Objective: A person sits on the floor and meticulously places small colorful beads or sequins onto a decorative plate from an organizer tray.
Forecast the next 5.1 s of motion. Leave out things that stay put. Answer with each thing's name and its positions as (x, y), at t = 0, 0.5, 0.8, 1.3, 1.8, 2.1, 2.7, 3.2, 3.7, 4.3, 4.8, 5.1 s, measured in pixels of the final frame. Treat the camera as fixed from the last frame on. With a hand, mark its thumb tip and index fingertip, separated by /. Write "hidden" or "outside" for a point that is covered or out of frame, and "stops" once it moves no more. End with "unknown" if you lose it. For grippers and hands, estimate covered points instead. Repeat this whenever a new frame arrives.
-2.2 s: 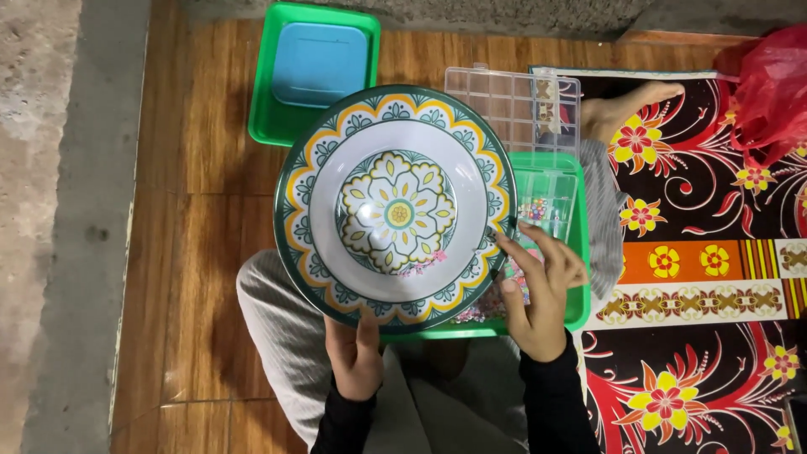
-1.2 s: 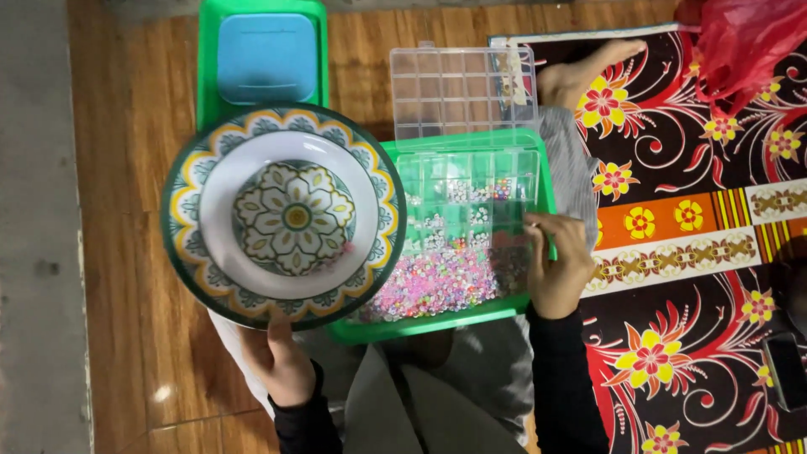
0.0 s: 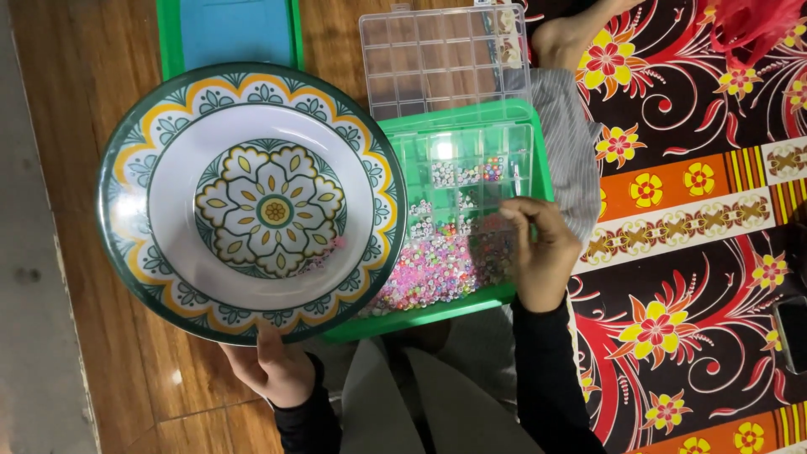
decorative plate with green and yellow floral pattern: (257, 206) (272, 203) (270, 205) (353, 202) (351, 202) (350, 201) (347, 199) (332, 198) (331, 203) (273, 211) (340, 199) (366, 199)
left hand: (268, 336)/(226, 304) (274, 333)/(221, 298) (272, 334)/(231, 301) (326, 332)/(304, 298) (328, 332)/(307, 298) (326, 330)/(310, 298) (327, 329)/(310, 303) (316, 325)/(297, 294) (302, 326)/(287, 296) (263, 329)/(218, 291) (306, 313)/(281, 282) (341, 304)/(321, 269)
right hand: (504, 211)/(505, 205) (497, 199)/(498, 191) (494, 196)/(484, 176) (421, 293)/(407, 230) (389, 335)/(368, 271) (387, 331)/(365, 272) (394, 330)/(372, 267) (407, 335)/(382, 294) (388, 297)/(375, 306) (491, 185)/(494, 185) (513, 208)/(504, 178) (438, 271)/(438, 218)

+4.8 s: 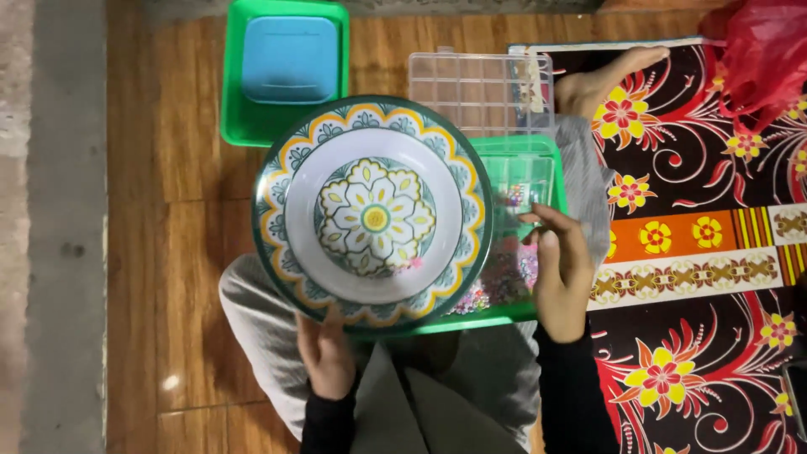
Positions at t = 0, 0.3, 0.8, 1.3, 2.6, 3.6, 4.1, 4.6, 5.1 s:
decorative plate with green and yellow floral pattern: (373, 216) (401, 217) (420, 253) (354, 258) (424, 282) (386, 234) (373, 236) (366, 235) (361, 236)
left hand: (333, 321)/(311, 289) (370, 314)/(353, 279) (349, 318)/(346, 284) (300, 323)/(273, 295) (336, 282)/(341, 263) (329, 308)/(324, 296) (319, 314)/(319, 305) (308, 314)/(299, 288) (301, 310)/(299, 292)
right hand: (544, 235)/(536, 207) (473, 287)/(477, 239) (393, 330)/(394, 274) (487, 256)/(475, 240) (485, 253)/(487, 237) (436, 296)/(436, 273) (417, 281)/(402, 272) (444, 316)/(414, 320) (407, 299)/(379, 298)

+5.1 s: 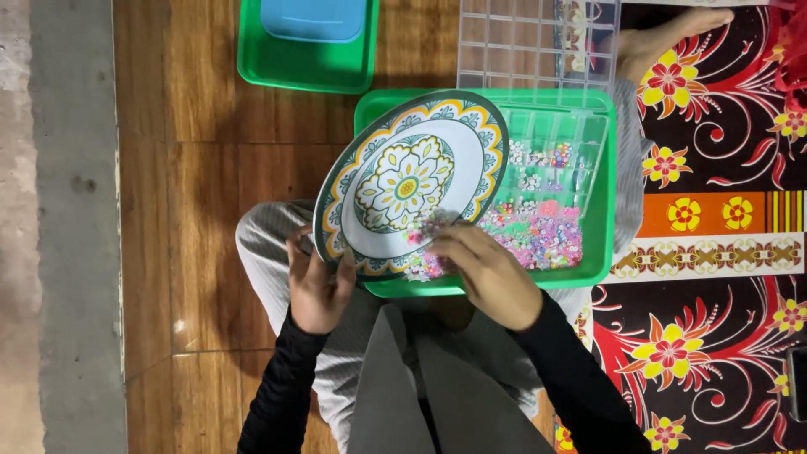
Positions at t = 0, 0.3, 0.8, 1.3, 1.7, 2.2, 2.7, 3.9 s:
decorative plate with green and yellow floral pattern: (410, 184) (412, 185) (412, 185) (415, 187) (411, 188) (412, 187) (410, 188) (440, 172)
left hand: (345, 252)/(343, 234) (350, 251)/(347, 236) (350, 253)/(349, 240) (349, 254)/(351, 244) (349, 256)/(350, 248) (348, 250)/(350, 244) (348, 240)/(347, 236) (374, 226)/(375, 218)
right hand: (451, 252)/(424, 247) (451, 283)/(432, 277) (460, 252)/(428, 234) (488, 256)/(458, 263) (477, 233)/(457, 234) (480, 244)/(462, 245) (563, 208)/(522, 207) (522, 233)/(519, 208)

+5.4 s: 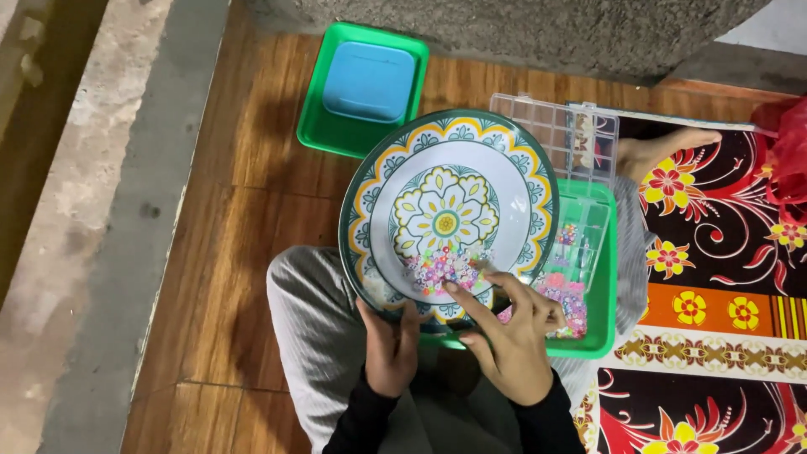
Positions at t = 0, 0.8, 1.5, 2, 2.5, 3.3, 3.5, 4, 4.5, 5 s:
decorative plate with green and yellow floral pattern: (448, 222) (455, 222) (454, 219) (470, 226) (464, 228) (464, 232) (463, 231) (463, 229) (461, 228) (453, 226)
left hand: (414, 314)/(383, 281) (421, 317)/(391, 284) (418, 319)/(383, 281) (429, 325)/(401, 290) (425, 323)/(398, 288) (425, 329)/(395, 291) (423, 329)/(394, 293) (423, 328)/(393, 292) (423, 327)/(393, 290) (420, 321)/(386, 282)
right hand: (453, 328)/(450, 284) (469, 313)/(462, 278) (479, 299)/(478, 263) (483, 284)/(483, 247) (498, 287)/(476, 260) (519, 281)/(477, 266) (536, 280)/(482, 264) (521, 306)/(480, 283) (506, 313)/(480, 301) (527, 321)/(480, 301)

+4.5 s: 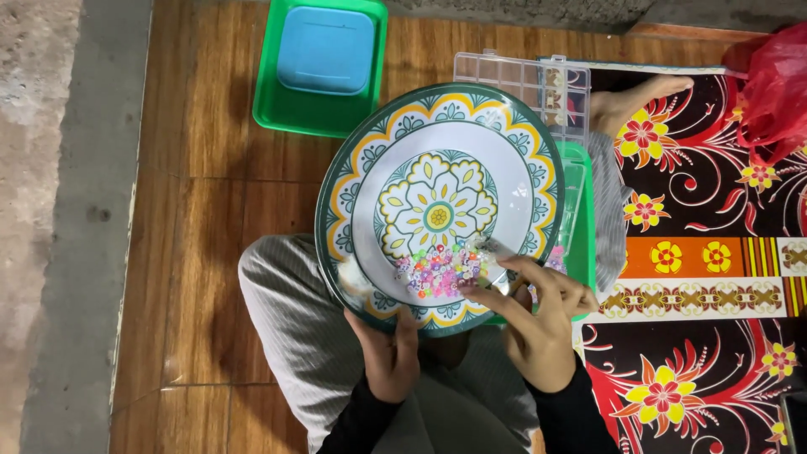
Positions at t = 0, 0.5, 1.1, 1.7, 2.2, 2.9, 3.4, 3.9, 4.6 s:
decorative plate with green and yellow floral pattern: (439, 211) (430, 210) (431, 211) (432, 211) (430, 209) (421, 209) (415, 206) (424, 206) (425, 206)
left hand: (408, 320)/(372, 285) (403, 316)/(363, 278) (404, 318)/(368, 283) (407, 318)/(363, 285) (405, 319)/(365, 285) (398, 317)/(350, 285) (394, 317)/(353, 284) (400, 320)/(360, 286) (400, 319)/(361, 284)
right hand: (493, 298)/(465, 290) (514, 301)/(464, 288) (493, 284)/(453, 270) (474, 297)/(446, 288) (489, 301)/(450, 289) (504, 309)/(457, 295) (515, 311)/(464, 294) (524, 293)/(470, 263) (525, 301)/(485, 267)

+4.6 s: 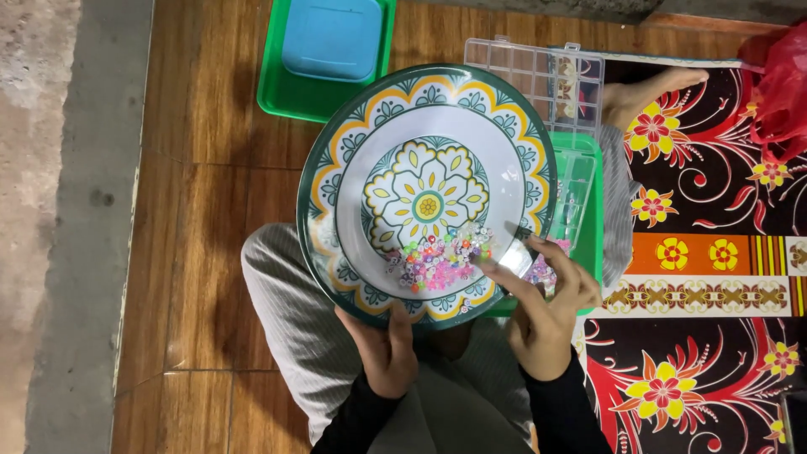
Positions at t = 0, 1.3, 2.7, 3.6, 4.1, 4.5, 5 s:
decorative plate with green and yellow floral pattern: (427, 199) (426, 201) (430, 202) (414, 200) (390, 202) (395, 172) (400, 185)
left hand: (399, 314)/(360, 278) (397, 314)/(356, 278) (398, 316)/(359, 279) (392, 309)/(341, 277) (379, 316)/(329, 280) (384, 295)/(329, 256) (378, 298)/(330, 257)
right hand: (528, 299)/(488, 263) (536, 292)/(489, 274) (526, 281)/(479, 260) (485, 300)/(473, 298) (611, 240)/(622, 246) (579, 244)/(583, 241) (564, 218)/(571, 214)

